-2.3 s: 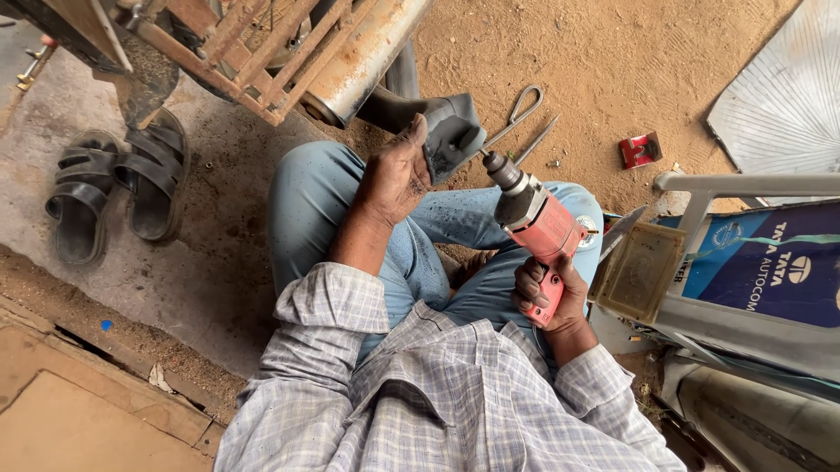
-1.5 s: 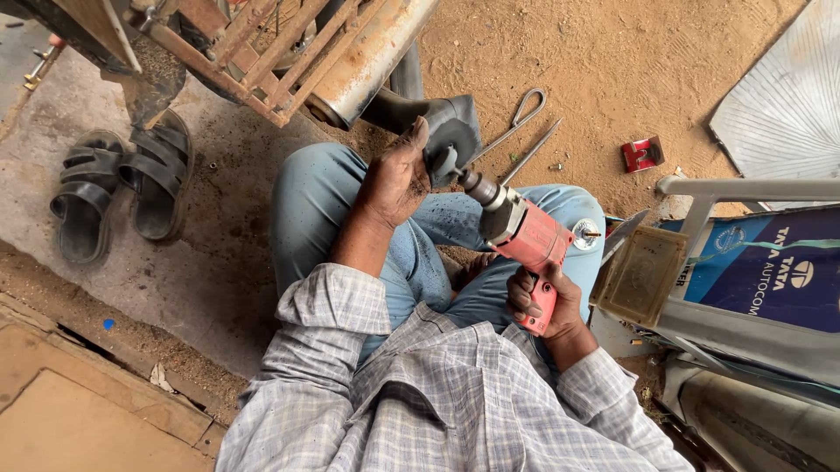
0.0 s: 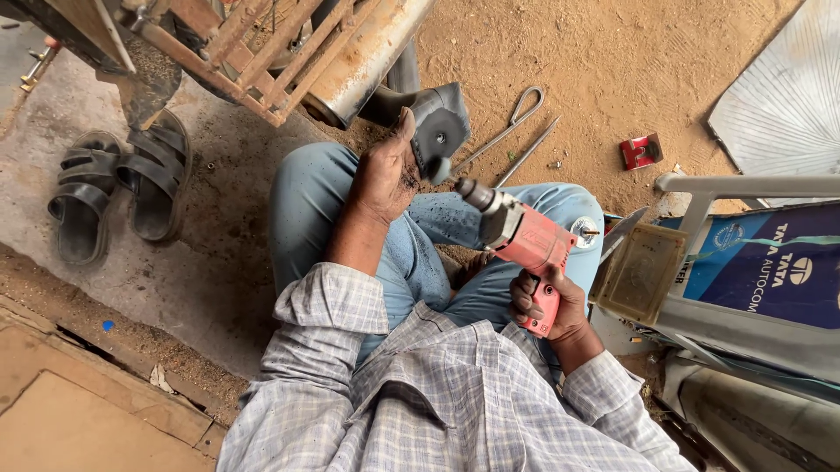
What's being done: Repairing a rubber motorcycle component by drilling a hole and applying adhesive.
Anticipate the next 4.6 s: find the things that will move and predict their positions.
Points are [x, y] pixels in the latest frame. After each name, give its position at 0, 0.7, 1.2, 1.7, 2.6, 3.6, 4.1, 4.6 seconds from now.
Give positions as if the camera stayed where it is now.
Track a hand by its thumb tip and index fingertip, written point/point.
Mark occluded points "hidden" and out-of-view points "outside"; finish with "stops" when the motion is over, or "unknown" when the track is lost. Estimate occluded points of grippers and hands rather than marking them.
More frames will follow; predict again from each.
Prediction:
red electric drill: [528, 239] [534, 231] [516, 227] [525, 226] [527, 223] [529, 223] [519, 222] [521, 222]
right hand: [559, 271]/[532, 288] [566, 263]/[535, 280] [551, 258]/[520, 276] [556, 259]/[526, 275] [560, 256]/[528, 274] [561, 254]/[528, 272] [556, 257]/[525, 277] [554, 259]/[523, 277]

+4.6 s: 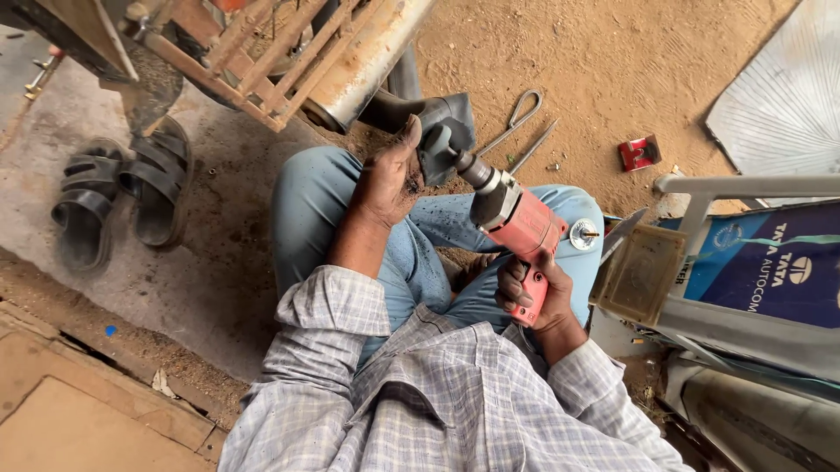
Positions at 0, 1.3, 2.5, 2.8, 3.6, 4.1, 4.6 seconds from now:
left hand: [406, 123]/[429, 118] [400, 117]/[431, 112] [406, 122]/[434, 125] [408, 124]/[429, 140] [405, 123]/[431, 118] [411, 122]/[437, 118] [411, 114]/[439, 113]

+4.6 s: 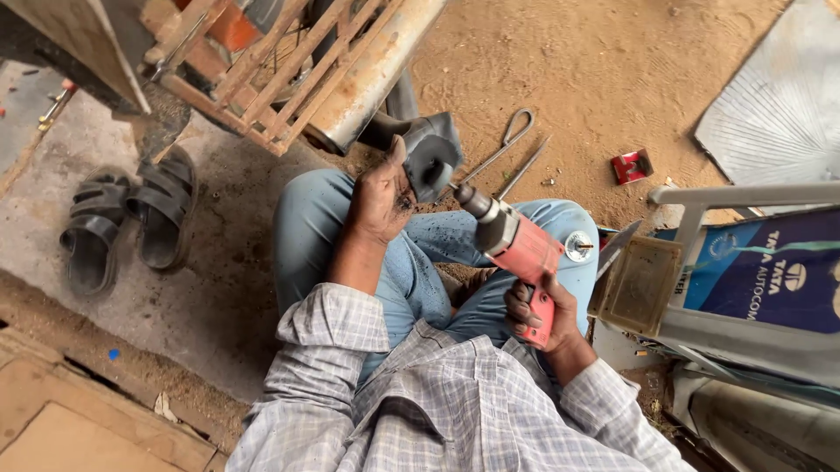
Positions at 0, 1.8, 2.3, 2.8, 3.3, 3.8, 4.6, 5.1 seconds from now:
red electric drill: [521, 245] [741, 208] [831, 253] outside outside hidden hidden hidden
black rubber inner tube: [430, 152] [464, 106] [459, 133] [415, 129] [469, 135] [455, 147] [498, 152] [505, 157]
left hand: [401, 141]/[429, 138] [396, 93]/[456, 84] [409, 115]/[454, 105] [382, 127]/[390, 148] [425, 109]/[468, 106] [404, 145]/[412, 163] [478, 132]/[507, 126] [488, 140]/[505, 147]
right hand: [556, 272]/[527, 293] [735, 271]/[699, 267] unknown

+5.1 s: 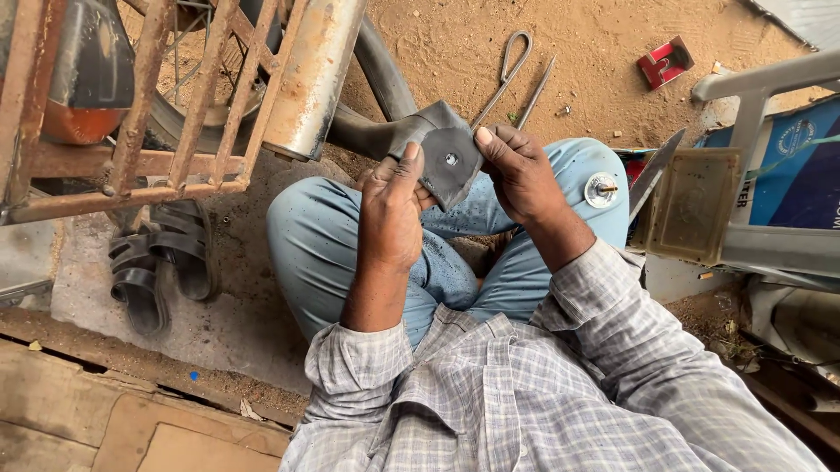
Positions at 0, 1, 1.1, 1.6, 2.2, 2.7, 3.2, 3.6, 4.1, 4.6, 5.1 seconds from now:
black rubber inner tube: [442, 153] [429, 151] [423, 143] [401, 147] [405, 149] [400, 144] [395, 146] [390, 145] [390, 145] [387, 144] [380, 149]
round valve patch with stem: [601, 190] [601, 190] [601, 190] [585, 193] [459, 161] [405, 166] [422, 155] [419, 159] [412, 160] [395, 164] [385, 167]
left hand: [410, 147]/[436, 144] [389, 146]/[413, 125] [379, 147]/[404, 123] [359, 146]/[384, 121] [374, 155]/[391, 133] [376, 158]/[400, 139] [377, 162]/[404, 138] [391, 169]/[421, 162] [399, 173]/[417, 179] [375, 171]/[403, 143] [394, 172]/[396, 136]
right hand: [487, 131]/[480, 146] [489, 144]/[473, 153] [512, 149]/[494, 139] [591, 198]/[603, 186] [482, 167]/[484, 154] [429, 168]/[431, 157] [447, 158]/[444, 145] [448, 158]/[444, 148] [444, 162]/[441, 150] [419, 168]/[419, 159] [409, 171]/[410, 155]

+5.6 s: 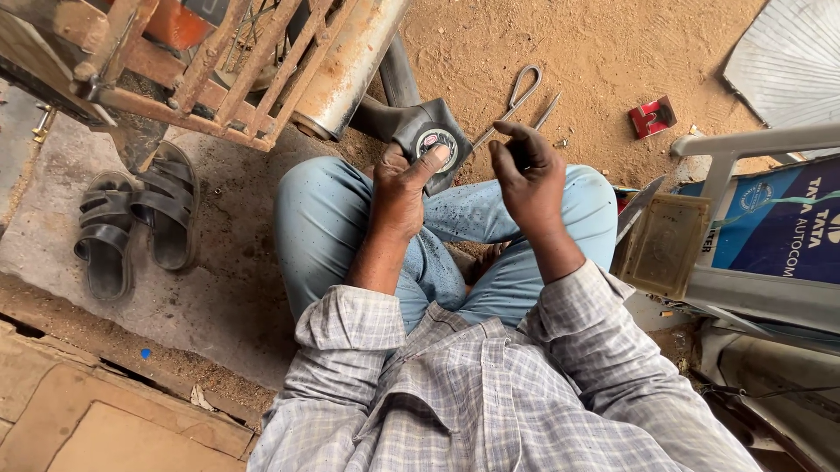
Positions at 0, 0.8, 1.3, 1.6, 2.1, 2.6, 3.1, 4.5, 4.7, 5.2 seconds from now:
black rubber inner tube: [429, 135] [433, 131] [436, 143] [441, 139] [438, 144] [436, 140] [427, 141] [462, 80] [465, 101] [422, 105]
round valve patch with stem: [436, 149] [442, 149] [501, 133] [453, 187] [489, 137] [447, 197] [504, 187] hidden hidden [604, 208]
left hand: [440, 152]/[436, 127] [449, 159]/[448, 137] [403, 143]/[424, 129] [414, 148]/[436, 135] [406, 147]/[431, 134] [412, 139]/[441, 144] [392, 150]/[417, 135] [384, 94]/[445, 76] [399, 154]/[421, 134] [379, 104]/[379, 136]
right hand: [489, 148]/[492, 130] [448, 168]/[454, 151] [507, 138]/[510, 132] [477, 179]/[472, 170] [480, 156]/[479, 147] [461, 192]/[455, 193] [514, 198]/[507, 194] [567, 92]/[576, 79] [562, 94]/[570, 78] [678, 167]/[680, 161]

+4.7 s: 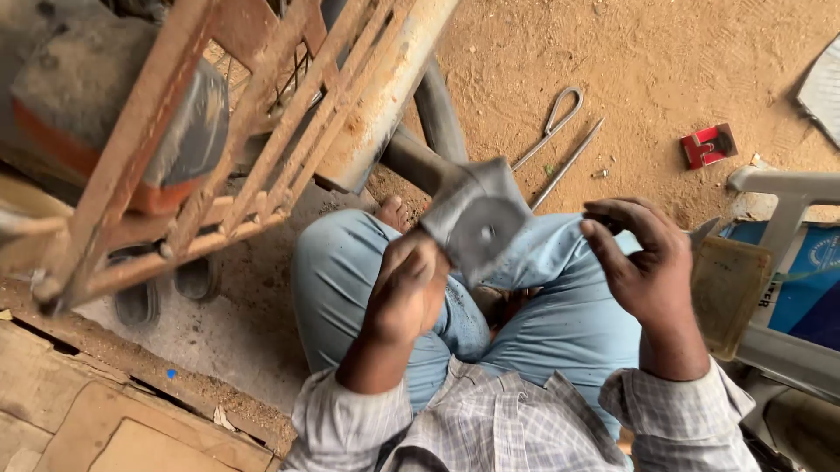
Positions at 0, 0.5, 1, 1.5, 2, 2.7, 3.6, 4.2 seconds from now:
black rubber inner tube: [479, 220] [435, 200] [454, 234] [455, 224] [459, 237] [451, 231] [467, 227] [454, 228]
long knife: [670, 297] [670, 297] [668, 281] [633, 425] [639, 454] [639, 454] [639, 454] hidden
red and silver adhesive tube: hidden hidden hidden [664, 284] [664, 284] [672, 305] [769, 278] [495, 286]
left hand: [407, 278]/[431, 252] [389, 203]/[389, 234] [403, 224]/[452, 202] [400, 215]/[447, 196] [402, 227]/[455, 205] [408, 224]/[438, 211] [445, 230]/[454, 202] [469, 281]/[459, 217]
right hand: [587, 221]/[596, 205] [718, 276]/[721, 266] [623, 309]/[630, 321] [600, 356]/[606, 349] [643, 315]/[646, 303] [666, 326]/[684, 326] [820, 327]/[809, 312] [555, 280]/[545, 273]

